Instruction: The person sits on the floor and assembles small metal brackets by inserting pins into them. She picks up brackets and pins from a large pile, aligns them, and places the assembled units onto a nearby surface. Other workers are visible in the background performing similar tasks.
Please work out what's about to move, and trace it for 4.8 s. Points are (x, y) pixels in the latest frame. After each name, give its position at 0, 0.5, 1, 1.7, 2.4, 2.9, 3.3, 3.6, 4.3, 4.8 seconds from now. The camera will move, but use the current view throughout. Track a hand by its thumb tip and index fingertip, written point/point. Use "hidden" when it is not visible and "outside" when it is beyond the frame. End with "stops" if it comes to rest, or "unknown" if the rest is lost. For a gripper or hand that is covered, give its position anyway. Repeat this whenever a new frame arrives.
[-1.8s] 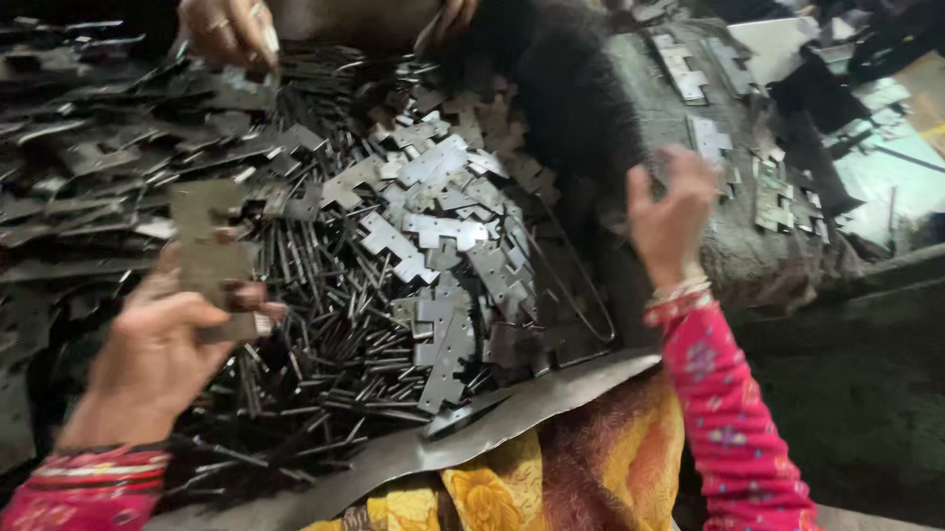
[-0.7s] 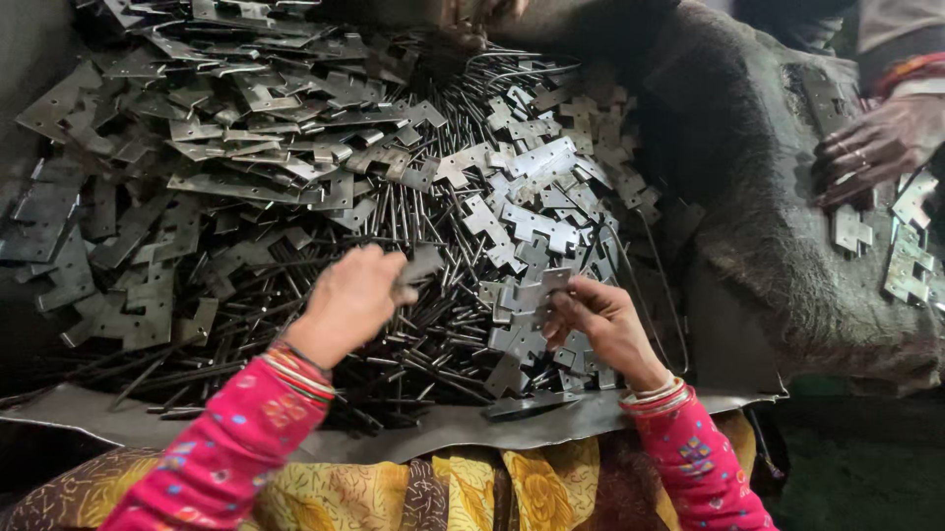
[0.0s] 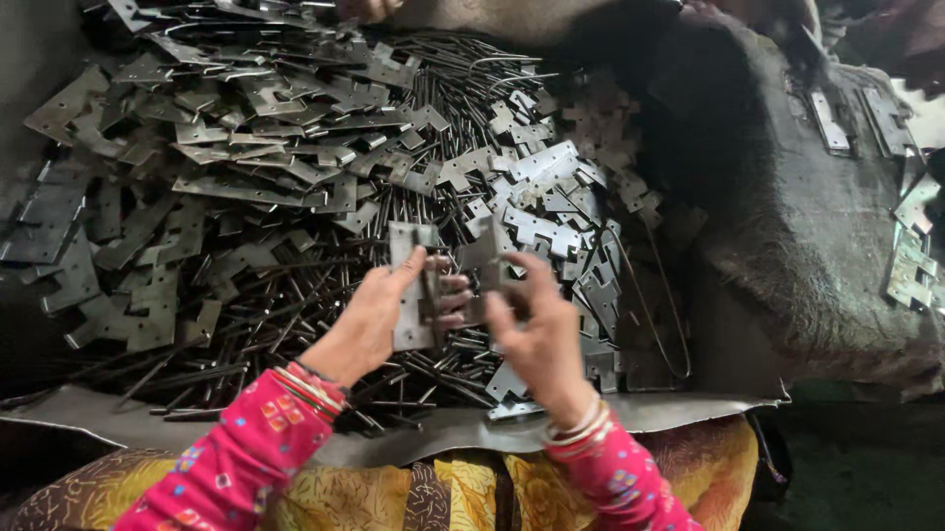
large notched hinge plate: (413, 285) (431, 306) (705, 220) (867, 212) hidden hidden hidden hidden hidden hidden
small notched hinge plate: (489, 268) (455, 303) (738, 210) (886, 219) hidden hidden hidden hidden hidden hidden
steel hinge pin: (430, 295) (453, 291) (725, 216) (880, 216) hidden hidden hidden hidden hidden hidden
U-shaped metal rod: (657, 307) (657, 307) (657, 307) (657, 307) (666, 238) (271, 152) (248, 175) (230, 192) (397, 132) (382, 301)
left hand: (414, 248)/(449, 266) (438, 269)/(464, 273) (434, 309)/(419, 270) (425, 319)/(421, 286) (430, 320)/(418, 299) (103, 113)/(71, 104) outside (54, 96)/(46, 96) (143, 130)/(120, 123) (198, 176)/(166, 161)
right hand: (486, 299)/(502, 254) (469, 341)/(463, 317) (747, 239)/(745, 232) (660, 286)/(678, 272) (665, 283)/(691, 253) (347, 198)/(338, 128) (234, 108)/(224, 68) (309, 239)/(285, 169) (403, 159)/(416, 160) (449, 360)/(433, 287)

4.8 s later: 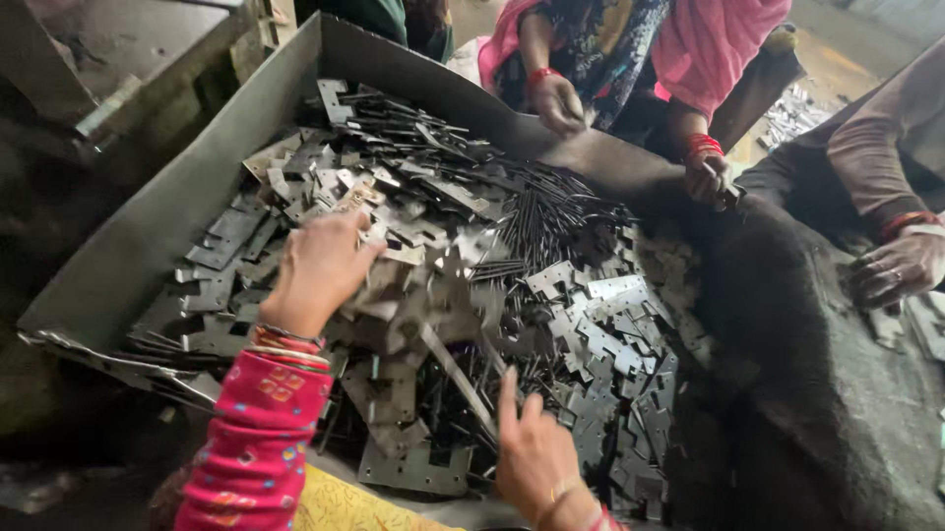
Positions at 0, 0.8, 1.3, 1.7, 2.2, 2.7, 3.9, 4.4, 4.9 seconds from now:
U-shaped metal rod: (475, 376) (432, 267) (446, 380) (428, 367) (288, 401) stops
large notched hinge plate: hidden hidden hidden hidden hidden hidden (565, 417) (577, 413) (561, 386)
left hand: (384, 245)/(363, 229) (372, 233)/(356, 225) (380, 248)/(362, 232) (361, 192)/(348, 184) (475, 305)/(475, 287) (521, 453)/(546, 431) (538, 436)/(543, 420) (570, 412)/(575, 408) (566, 406)/(568, 403)
right hand: (520, 450)/(520, 376) (436, 305)/(461, 267) (487, 449)/(487, 384) (468, 420)/(483, 375) (417, 493)/(432, 440) (618, 463)/(635, 459) (631, 489)/(645, 473) (626, 490)/(641, 473) (621, 490)/(633, 471)

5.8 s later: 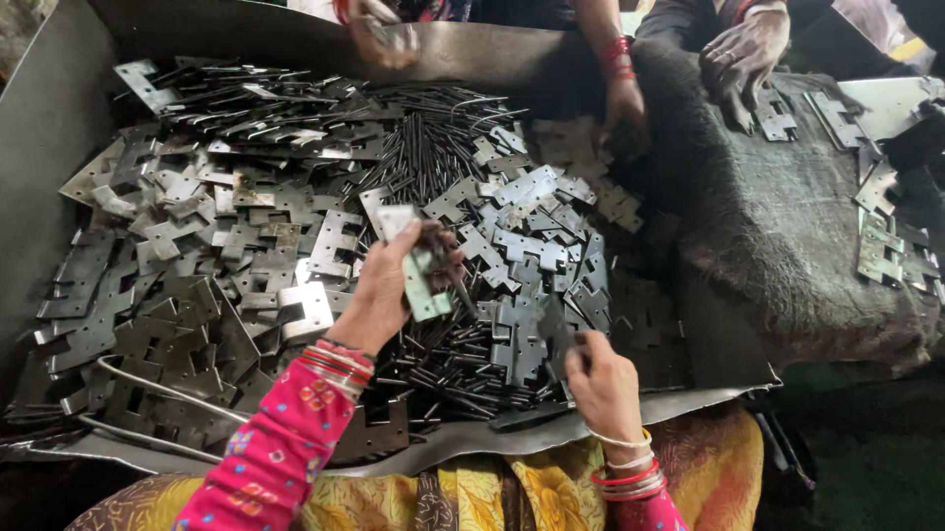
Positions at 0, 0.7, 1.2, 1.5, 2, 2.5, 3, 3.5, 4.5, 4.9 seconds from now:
large notched hinge plate: (413, 263) (453, 308) (457, 322) (470, 324) (474, 330) (557, 305) (816, 211) hidden hidden hidden
small notched hinge plate: (558, 336) (524, 327) (534, 337) (536, 336) (508, 332) (582, 303) (849, 209) hidden hidden hidden
steel hinge pin: (459, 292) (472, 339) (457, 346) (471, 321) (491, 311) (577, 295) (845, 198) hidden hidden hidden
large notched hinge plate: hidden hidden hidden hidden hidden hidden (406, 268) (460, 248) (421, 284) (386, 243)
small notched hinge plate: hidden hidden hidden hidden hidden hidden hidden hidden (546, 312) (562, 330)
left hand: (418, 226)/(439, 233) (469, 292)/(472, 295) (474, 299)/(475, 309) (488, 309)/(491, 315) (479, 299)/(491, 304) (439, 295)/(397, 294) (411, 296)/(377, 292) (437, 245)/(456, 273) (414, 311)/(419, 289) (401, 225)/(417, 234)
right hand: (571, 352)/(578, 339) (543, 343)/(548, 328) (553, 353)/(554, 340) (552, 349)/(557, 335) (509, 359)/(516, 335) (573, 320)/(573, 306) (837, 209)/(861, 209) (583, 300)/(599, 282) (570, 326)/(584, 324) (553, 335)/(565, 323)

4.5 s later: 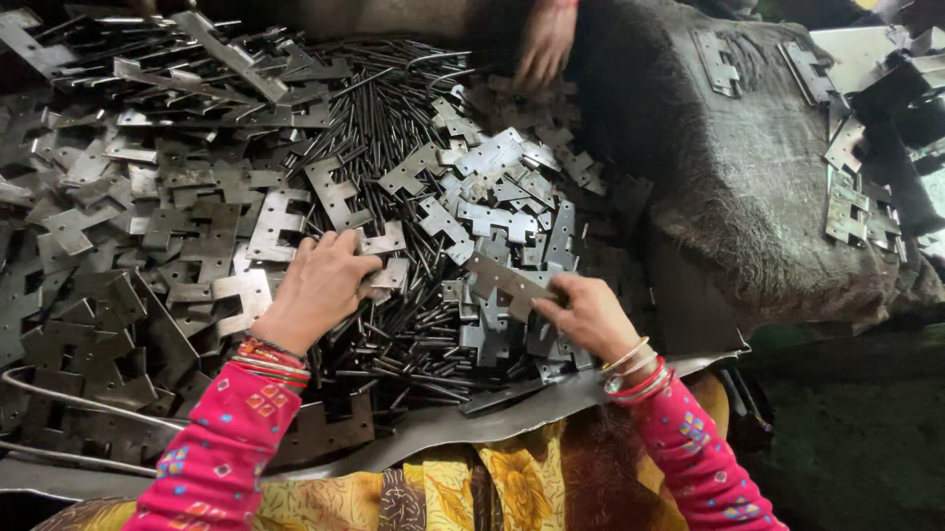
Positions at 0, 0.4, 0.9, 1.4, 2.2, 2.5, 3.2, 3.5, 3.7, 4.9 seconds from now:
large notched hinge plate: (378, 263) (333, 220) (382, 280) (400, 285) (452, 300) (461, 308) (616, 230) (779, 197) stops
small notched hinge plate: (511, 286) (528, 304) (508, 305) (493, 295) (479, 293) (482, 302) (642, 224) (805, 195) (797, 204) (797, 204)
steel hinge pin: hidden (381, 260) (401, 268) (406, 280) (458, 297) (470, 309) (646, 226) (803, 197) (800, 197) (780, 203)
large notched hinge plate: hidden hidden hidden hidden hidden (251, 289) (298, 227) (213, 179) (228, 151) (425, 308)
left hand: (372, 292)/(376, 267) (349, 199)/(369, 210) (412, 261)/(418, 254) (418, 277)/(431, 263) (458, 272)/(469, 294) (328, 300)/(311, 276) (266, 215)/(278, 193) (264, 212)/(274, 159) (255, 215)/(261, 137) (408, 326)/(401, 321)
right hand: (536, 300)/(550, 297) (519, 310)/(530, 296) (499, 309)/(528, 305) (506, 302)/(507, 286) (472, 325)/(461, 317) (486, 328)/(478, 319) (644, 260)/(645, 256) (809, 195)/(817, 189) (788, 215)/(812, 198) (524, 299)/(535, 274)

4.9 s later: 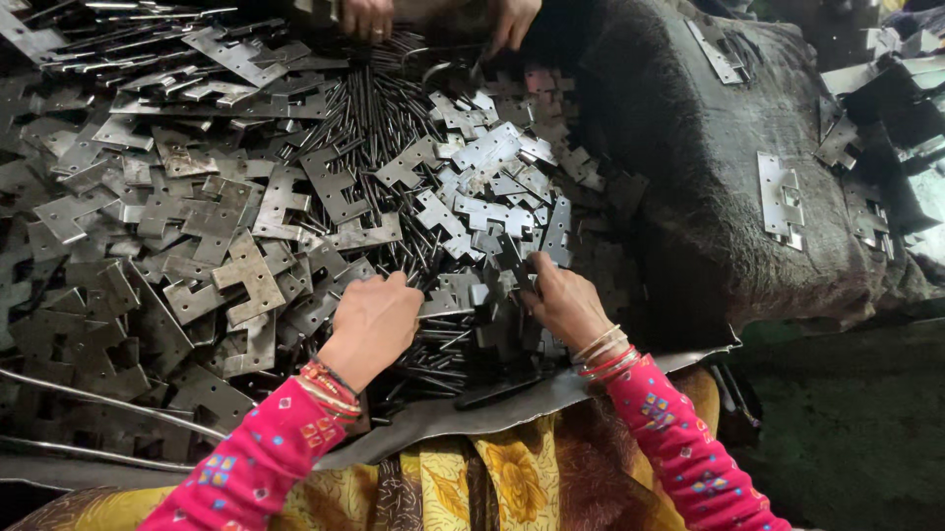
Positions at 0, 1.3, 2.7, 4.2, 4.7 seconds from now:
large notched hinge plate: (428, 299) (413, 295) (738, 182) (751, 177) (751, 177)
small notched hinge plate: (515, 268) (441, 297) (769, 185) (779, 185) (779, 185)
steel hinge pin: hidden (430, 275) (760, 182) (769, 179) (769, 179)
large notched hinge plate: hidden hidden (244, 149) (379, 238) (431, 308)
small notched hinge plate: hidden hidden hidden (493, 284) (509, 299)
steel hinge pin: hidden hidden hidden (398, 245) (430, 300)
left hand: (410, 317)/(403, 312) (414, 248)/(445, 256) (240, 196)/(243, 148) (392, 280)/(391, 281) (439, 279)/(458, 281)
right hand: (525, 293)/(536, 268) (472, 311)/(467, 294) (771, 177)/(798, 170) (515, 292)/(507, 261) (508, 254)/(513, 259)

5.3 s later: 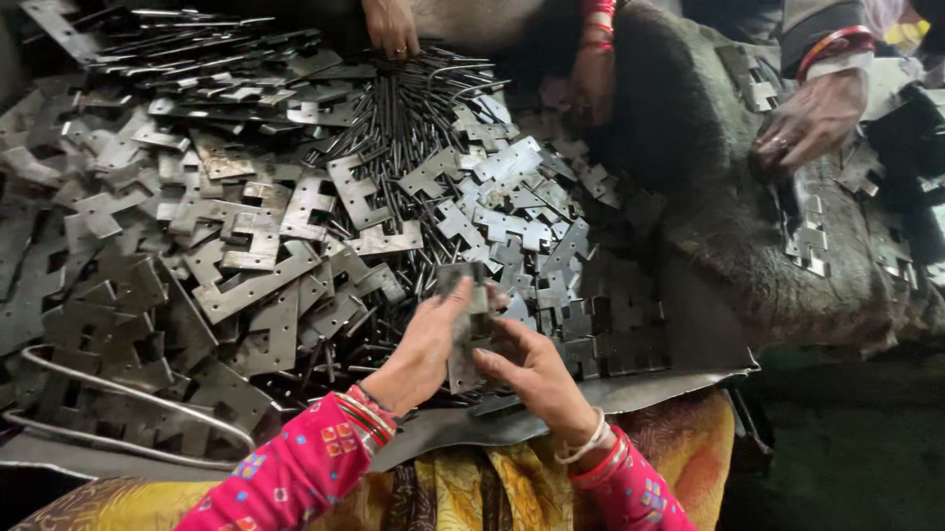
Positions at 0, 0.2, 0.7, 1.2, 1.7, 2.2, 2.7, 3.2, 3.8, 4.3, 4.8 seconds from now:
large notched hinge plate: (464, 324) (474, 320) (485, 319) (722, 184) (766, 190) (766, 190) (766, 190) hidden hidden hidden hidden
small notched hinge plate: (486, 322) (497, 315) (512, 316) (748, 182) (792, 198) (792, 198) (792, 198) hidden hidden hidden hidden
steel hinge pin: (480, 317) (493, 311) (504, 315) (740, 182) (782, 193) (782, 193) (782, 193) hidden hidden hidden hidden
large notched hinge plate: hidden hidden (384, 262) (284, 246) (419, 271) (323, 199) (434, 327) (341, 215) (400, 279) (430, 301) (486, 304)
small notched hinge plate: hidden hidden hidden hidden hidden hidden (516, 286) (502, 314) (502, 272) (456, 300) (514, 299)
steel hinge pin: hidden hidden hidden hidden hidden hidden hidden (400, 256) (423, 277) (447, 286) (508, 295)
left hand: (462, 276)/(490, 293) (455, 272)/(444, 267) (393, 290)/(364, 248) (291, 209)/(290, 206) (403, 226)/(427, 251) (340, 170)/(372, 185) (427, 337)/(426, 334) (376, 207)/(385, 211) (404, 235)/(431, 248) (426, 255)/(452, 268) (314, 294)/(278, 266)
right hand: (482, 349)/(476, 327) (490, 342)/(484, 325) (500, 338)/(500, 325) (737, 204)/(742, 201) (662, 231)/(674, 221) (545, 303)/(572, 274) (517, 306)/(531, 291) (519, 319)/(519, 303) (504, 272)/(507, 263) (474, 305)/(472, 290) (504, 312)/(497, 300)

